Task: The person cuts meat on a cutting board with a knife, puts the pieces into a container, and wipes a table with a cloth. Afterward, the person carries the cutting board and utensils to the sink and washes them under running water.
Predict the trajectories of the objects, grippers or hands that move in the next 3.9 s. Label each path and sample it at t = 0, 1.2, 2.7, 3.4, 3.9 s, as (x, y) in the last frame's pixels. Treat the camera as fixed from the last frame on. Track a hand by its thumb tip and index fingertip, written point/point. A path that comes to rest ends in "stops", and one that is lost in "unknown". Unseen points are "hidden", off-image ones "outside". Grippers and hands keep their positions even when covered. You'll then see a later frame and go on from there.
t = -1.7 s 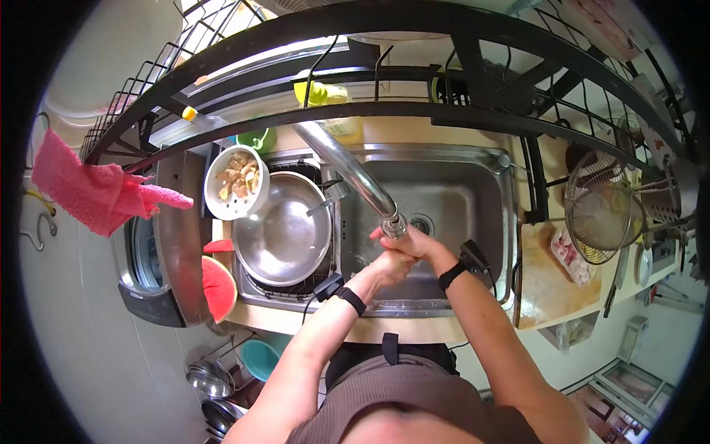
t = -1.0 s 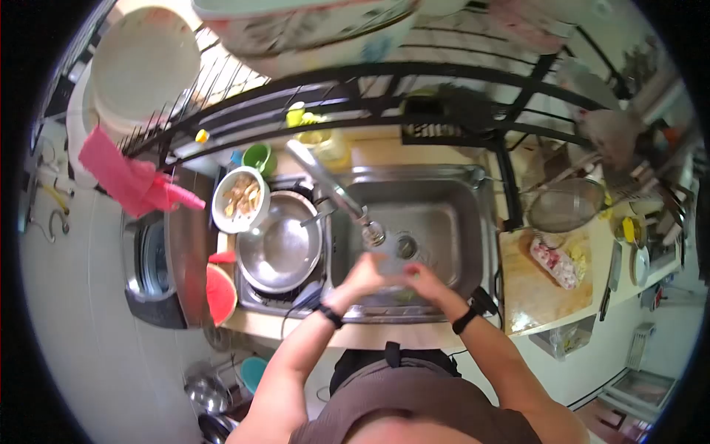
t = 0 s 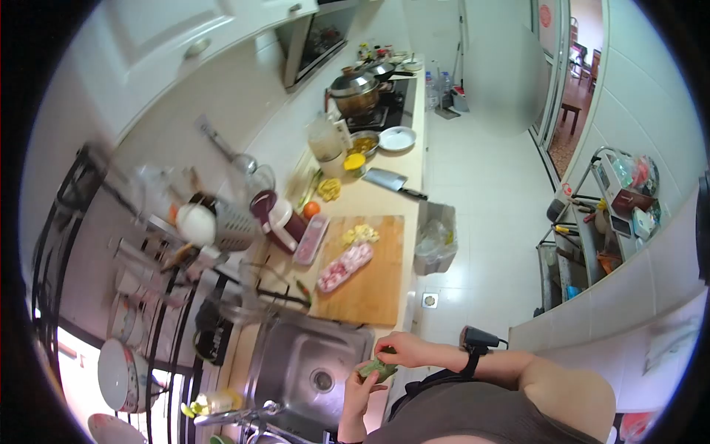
green cloth: (377, 369) (521, 106) (556, 81) (590, 89) (615, 119)
left hand: (377, 372)/(372, 363) (511, 87)/(510, 86) (527, 17)/(528, 19) (574, 34)/(575, 33) (612, 88)/(614, 91)
right hand: (381, 358)/(378, 353) (515, 99)/(507, 101) (566, 81)/(558, 78) (596, 92)/(591, 87) (613, 118)/(616, 119)

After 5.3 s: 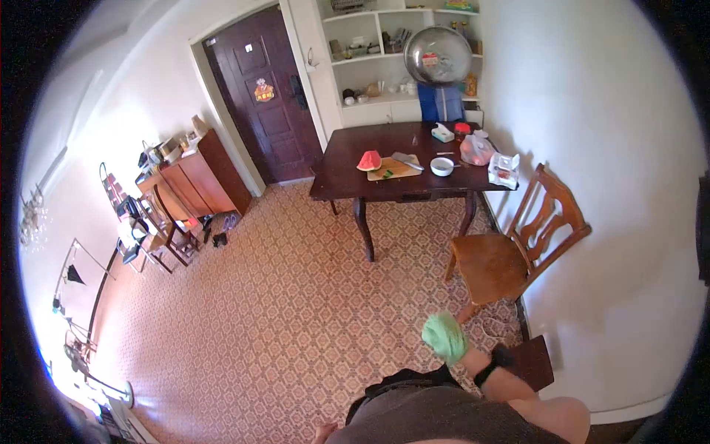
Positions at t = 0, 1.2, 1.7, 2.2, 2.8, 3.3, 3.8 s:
green cloth: (445, 336) (334, 191) (345, 168) (331, 179) (348, 136) (342, 161) (398, 138)
left hand: (338, 407)/(338, 409) (248, 261)/(249, 264) (240, 198)/(241, 199) (266, 180)/(268, 183) (288, 153)/(288, 156) (323, 135)/(327, 133) (341, 134)/(344, 132)
right hand: (429, 332)/(428, 323) (321, 186)/(323, 186) (336, 161)/(339, 163) (317, 171)/(326, 169) (336, 128)/(342, 130) (338, 150)/(346, 151) (390, 127)/(400, 129)

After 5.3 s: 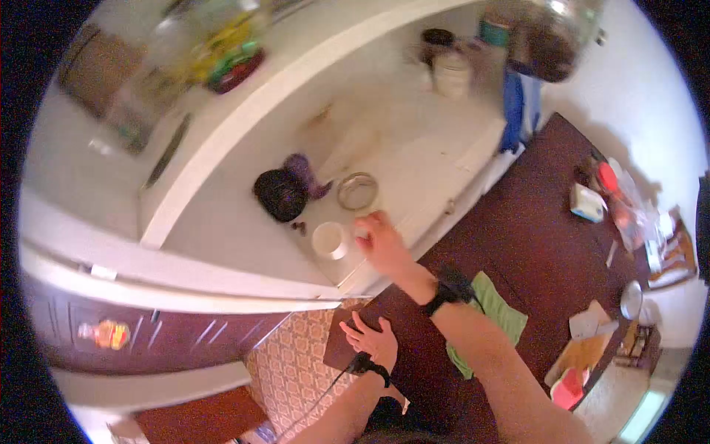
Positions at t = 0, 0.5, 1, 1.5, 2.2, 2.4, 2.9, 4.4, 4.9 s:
green cloth: (488, 323) (488, 323) (490, 319) (584, 273) (504, 420) (521, 432) (549, 437) (523, 402) (523, 402)
large watermelon piece: (568, 390) (568, 390) (568, 390) (568, 390) (568, 390) (568, 390) (571, 389) (475, 359) (475, 359)
small watermelon rind piece: (587, 374) (587, 374) (587, 374) (587, 374) (587, 374) (587, 374) (587, 374) (595, 375) (568, 379)
small clear glass cup: (362, 232) (346, 221) hidden hidden hidden hidden hidden hidden hidden
left hand: (380, 320)/(353, 315) (379, 320)/(356, 316) (372, 325)/(366, 313) (372, 324)/(360, 316) (371, 314)/(349, 307) (382, 312)/(367, 302) (587, 361)/(575, 369) (575, 357)/(567, 353) (581, 369)/(576, 371)
right hand: (362, 238)/(359, 223) (355, 244)/(349, 224) (485, 319)/(499, 298) (590, 251)/(605, 256) (498, 421)/(521, 414) (524, 433)/(542, 427) (567, 416)/(578, 406) (597, 378)/(603, 370) (618, 331)/(620, 330)

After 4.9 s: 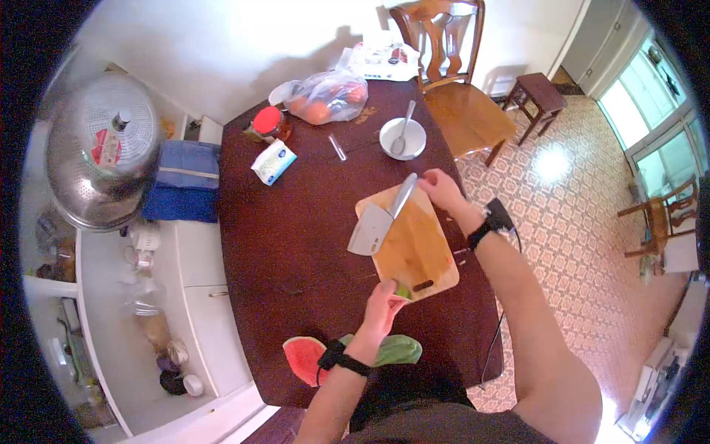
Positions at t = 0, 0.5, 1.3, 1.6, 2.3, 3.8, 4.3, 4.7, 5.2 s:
small wooden cutting board with handle slot: (409, 242) (407, 242) (427, 311) (427, 333) (444, 366) (651, 186) (647, 122) (641, 90) (643, 77)
steel cleaver: (379, 221) (379, 221) (430, 274) (439, 296) (479, 331) (655, 178) (647, 116) (643, 89) (644, 74)
white bowl: (403, 139) (398, 145) (476, 250) (487, 284) (518, 366) (685, 195) (671, 126) (663, 96) (661, 79)
metal spoon: (403, 131) (400, 137) (474, 242) (486, 276) (520, 359) (686, 190) (670, 122) (663, 93) (660, 77)
small watermelon rind piece: (401, 292) (412, 275) (403, 334) (400, 352) (417, 377) (658, 173) (649, 112) (642, 79) (642, 67)
left hand: (388, 279)/(395, 279) (400, 298)/(389, 291) (380, 337)/(384, 337) (369, 340)/(385, 334) (389, 361)/(405, 355) (661, 149)/(659, 158) (649, 94)/(648, 100) (641, 64)/(640, 70) (641, 56)/(642, 62)
right hand: (417, 181)/(427, 172) (410, 159)/(416, 154) (488, 262)/(495, 247) (497, 295)/(510, 277) (529, 374)/(533, 363) (687, 204)/(684, 204) (674, 132)/(672, 134) (666, 103)/(665, 104) (664, 84)/(663, 86)

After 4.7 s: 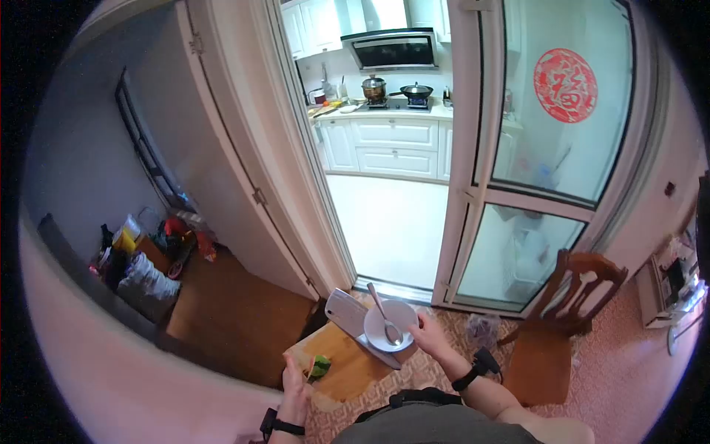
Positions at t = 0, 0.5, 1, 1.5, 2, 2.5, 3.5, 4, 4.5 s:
small wooden cutting board with handle slot: (345, 357) (352, 227) (357, 193) (361, 157) (335, 133) (307, 126) (272, 119) (275, 117) (281, 118)
steel cleaver: (354, 321) (355, 202) (364, 175) (360, 147) (334, 127) (306, 122) (276, 116) (279, 114) (288, 117)
white bowl: (390, 325) (380, 197) (383, 167) (375, 137) (346, 121) (315, 115) (291, 108) (288, 109) (282, 110)
metal spoon: (385, 316) (376, 195) (381, 167) (372, 138) (344, 123) (314, 116) (291, 109) (290, 110) (284, 112)
small watermelon rind piece: (318, 366) (333, 233) (344, 197) (351, 161) (327, 137) (301, 129) (266, 121) (268, 119) (277, 118)
left hand: (284, 351)/(302, 350) (311, 222)/(324, 222) (323, 189)/(335, 191) (335, 158)/(342, 159) (313, 135)/(319, 137) (290, 128)/(295, 129) (258, 120)/(263, 120) (263, 116)/(267, 118) (275, 115)/(277, 117)
right hand: (409, 326)/(411, 321) (392, 193)/(395, 195) (392, 164)/(392, 165) (381, 133)/(382, 134) (351, 117)/(351, 118) (319, 111)/(319, 112) (292, 106)/(293, 107) (288, 108)/(291, 110) (282, 110)/(285, 112)

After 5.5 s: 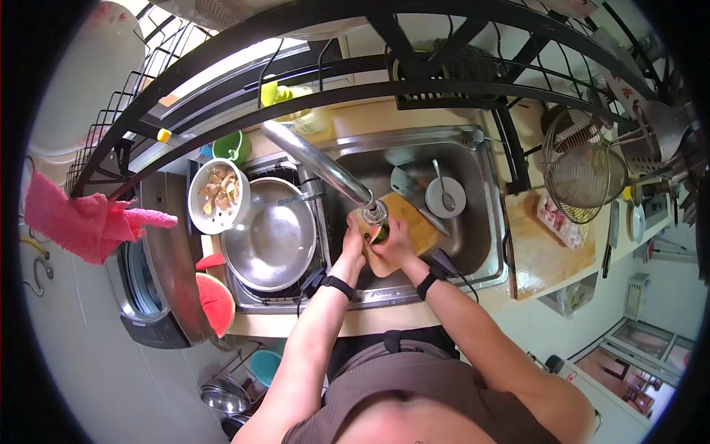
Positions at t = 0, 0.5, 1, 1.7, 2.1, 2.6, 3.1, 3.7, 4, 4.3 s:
small wooden cutting board with handle slot: (397, 233) (395, 234) (396, 234) (388, 233) (384, 226) (387, 233) (397, 229) stops
small watermelon rind piece: (379, 232) (373, 237) (371, 240) (434, 264) (582, 309) hidden hidden hidden hidden hidden
left hand: (351, 214)/(363, 214) (351, 216)/(361, 218) (351, 219)/(362, 221) (347, 216)/(364, 221) (361, 217)/(376, 218) (346, 222)/(357, 224) (317, 211)/(299, 195) (378, 201)/(385, 198) (382, 193)/(389, 191) (380, 192)/(385, 195)
right hand: (373, 242)/(390, 216) (369, 251)/(380, 222) (364, 250)/(378, 223) (463, 265)/(419, 246) (589, 325)/(584, 303) (491, 279)/(479, 270) (363, 220)/(360, 199) (378, 225)/(376, 210) (448, 215)/(456, 209) (438, 229)/(452, 220)

